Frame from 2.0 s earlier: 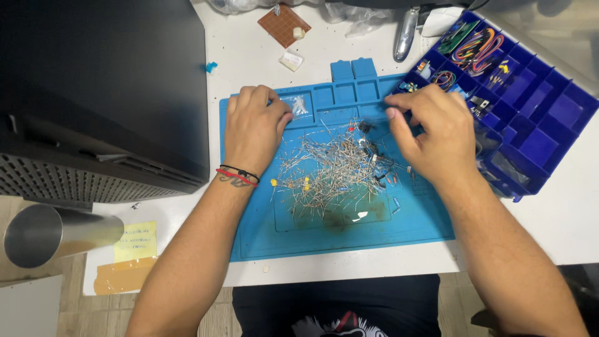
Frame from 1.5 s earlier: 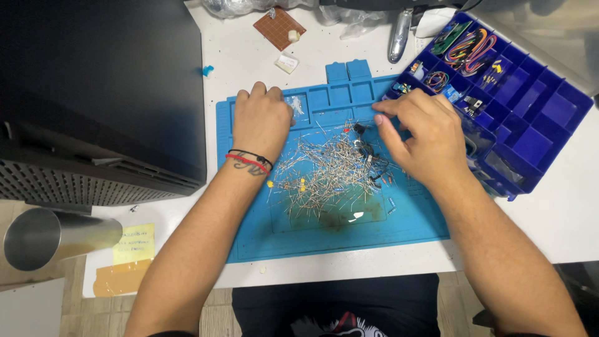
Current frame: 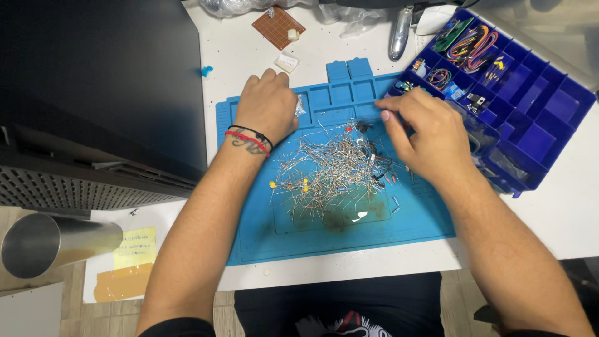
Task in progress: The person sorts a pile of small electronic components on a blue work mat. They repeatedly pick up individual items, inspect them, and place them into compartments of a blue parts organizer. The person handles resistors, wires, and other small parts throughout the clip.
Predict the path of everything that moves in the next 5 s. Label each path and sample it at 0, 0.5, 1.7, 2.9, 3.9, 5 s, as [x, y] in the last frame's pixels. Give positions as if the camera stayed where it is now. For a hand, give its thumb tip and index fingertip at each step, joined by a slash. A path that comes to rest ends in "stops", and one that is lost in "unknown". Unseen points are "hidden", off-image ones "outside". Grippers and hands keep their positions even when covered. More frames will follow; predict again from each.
small black screwdriver: hidden hidden [351, 143] [263, 127] stops
left hand: [292, 114]/[287, 106] [289, 119]/[286, 105] [333, 147]/[331, 155] [304, 169]/[301, 162] [335, 193]/[333, 179] [332, 199]/[328, 182]
right hand: [385, 111]/[377, 107] [383, 113]/[378, 108] [349, 145]/[345, 134] [359, 161]/[359, 154] [355, 166]/[351, 153] [377, 136]/[375, 136]

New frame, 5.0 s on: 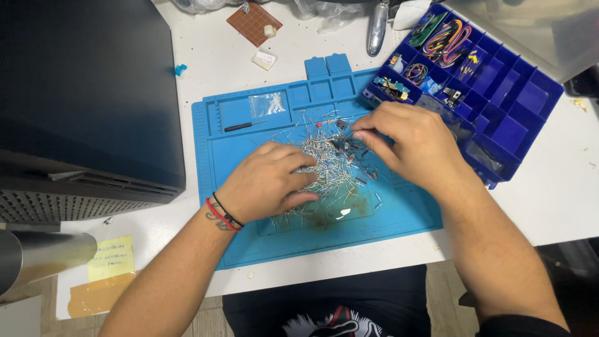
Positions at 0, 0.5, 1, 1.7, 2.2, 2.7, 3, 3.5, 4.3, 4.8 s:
small black component with leads: hidden hidden hidden [338, 137] [333, 132] [336, 119] [428, 88] hidden hidden hidden
thin gray jumper wire: hidden hidden hidden hidden hidden hidden hidden hidden [315, 156] [332, 139]
left hand: [316, 198]/[312, 181] [316, 189]/[307, 178] [302, 156]/[309, 150] [297, 148]/[303, 143] [291, 146]/[301, 140] [296, 151]/[308, 145] [292, 148]/[303, 141] [293, 150]/[305, 143] [305, 161]/[306, 144] [302, 162]/[307, 177]
right hand: [358, 132]/[356, 133] [349, 157]/[351, 158] [329, 155]/[327, 135] [344, 138]/[343, 134] [343, 132]/[337, 128] [345, 122]/[341, 119] [437, 94]/[433, 91] [505, 112]/[503, 104] [322, 153]/[322, 149] [346, 123]/[349, 118]

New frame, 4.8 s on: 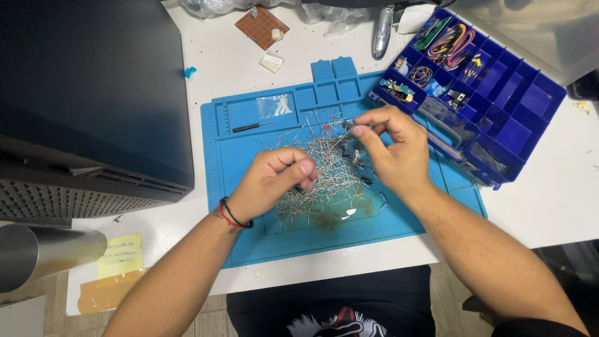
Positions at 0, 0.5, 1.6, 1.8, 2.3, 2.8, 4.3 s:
thin gray jumper wire: [339, 140] [329, 130] [335, 156] [314, 161] [328, 164] [318, 154] [323, 156]
left hand: [310, 162]/[315, 177] [287, 158]/[300, 158] [321, 181]/[331, 176] [301, 157]/[306, 142] [318, 169]/[333, 162] [314, 157]/[325, 152] [315, 159]/[322, 152]
right hand: [353, 125]/[356, 120] [358, 118]/[356, 113] [343, 133]/[339, 134] [322, 167]/[323, 167] [335, 155]/[333, 156] [321, 170]/[314, 147] [332, 156]/[327, 153]

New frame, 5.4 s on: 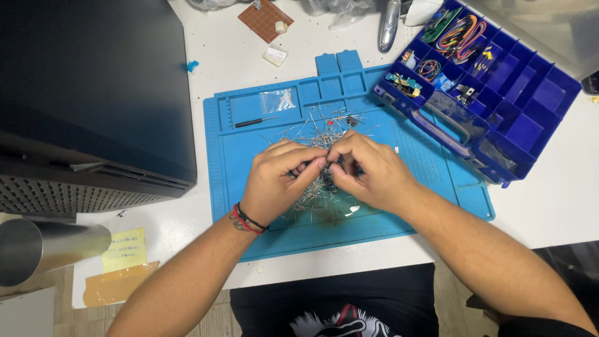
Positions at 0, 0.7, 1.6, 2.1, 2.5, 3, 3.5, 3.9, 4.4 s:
right hand: [331, 164]/[333, 159] [335, 157]/[330, 159] [333, 152]/[330, 149] [336, 150]/[335, 151] [332, 155]/[330, 152] [326, 166]/[330, 138] [332, 153]/[339, 133] [330, 160]/[331, 152] [332, 153]/[328, 148]

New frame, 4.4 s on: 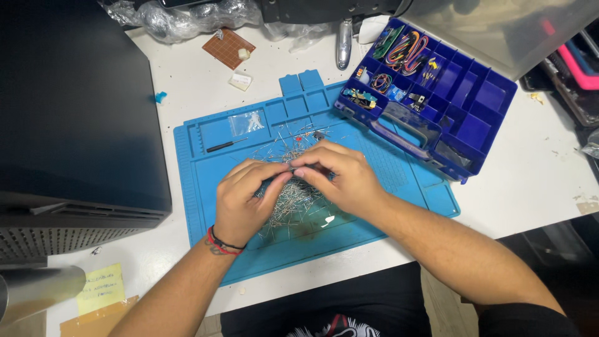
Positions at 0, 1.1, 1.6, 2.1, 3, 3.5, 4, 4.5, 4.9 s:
thin gray jumper wire: [292, 169] [293, 172] [292, 177] [378, 81] stops
small black capacitor: hidden hidden hidden [341, 186] [341, 186] [340, 185] [341, 186] [342, 168] [352, 136]
left hand: [288, 172]/[291, 167] [287, 173]/[292, 168] [287, 177]/[293, 174] [290, 177]/[292, 173] [276, 166]/[281, 158] [252, 155]/[254, 138] [257, 158]/[259, 141] [260, 160]/[263, 144] [267, 161]/[270, 146]
right hand: [299, 169]/[294, 164] [295, 175]/[291, 168] [294, 184]/[296, 176] [389, 72]/[384, 75] [391, 94]/[381, 77] [342, 185]/[340, 184] [346, 191]/[342, 187] [346, 170]/[348, 169] [355, 139]/[349, 135]

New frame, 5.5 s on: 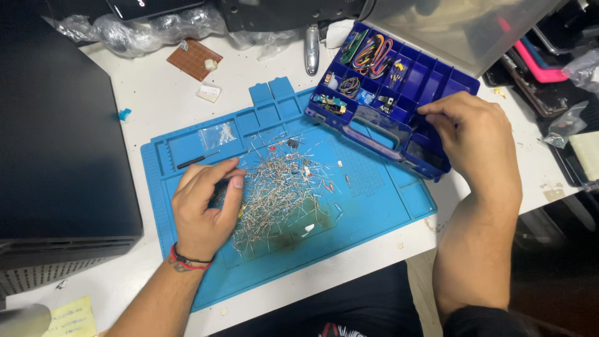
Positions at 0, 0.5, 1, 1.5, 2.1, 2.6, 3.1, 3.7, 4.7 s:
round black buzzer: [293, 143] [293, 143] [289, 141] [292, 142] [271, 175] [272, 174] [419, 89] hidden hidden
left hand: [237, 175]/[237, 162] [176, 190]/[139, 141] [250, 187]/[229, 151] [254, 186]/[241, 154] [265, 190]/[261, 169] [266, 189]/[261, 175] [263, 190]/[261, 175] [258, 187]/[256, 174] [216, 172]/[213, 145]
right hand: [432, 117]/[422, 111] [378, 106]/[379, 77] [297, 149]/[291, 136] [299, 149]/[300, 143] [277, 177]/[270, 171] [281, 175]/[276, 169] [424, 97]/[417, 87] [424, 61]/[427, 57] [277, 186]/[269, 162]

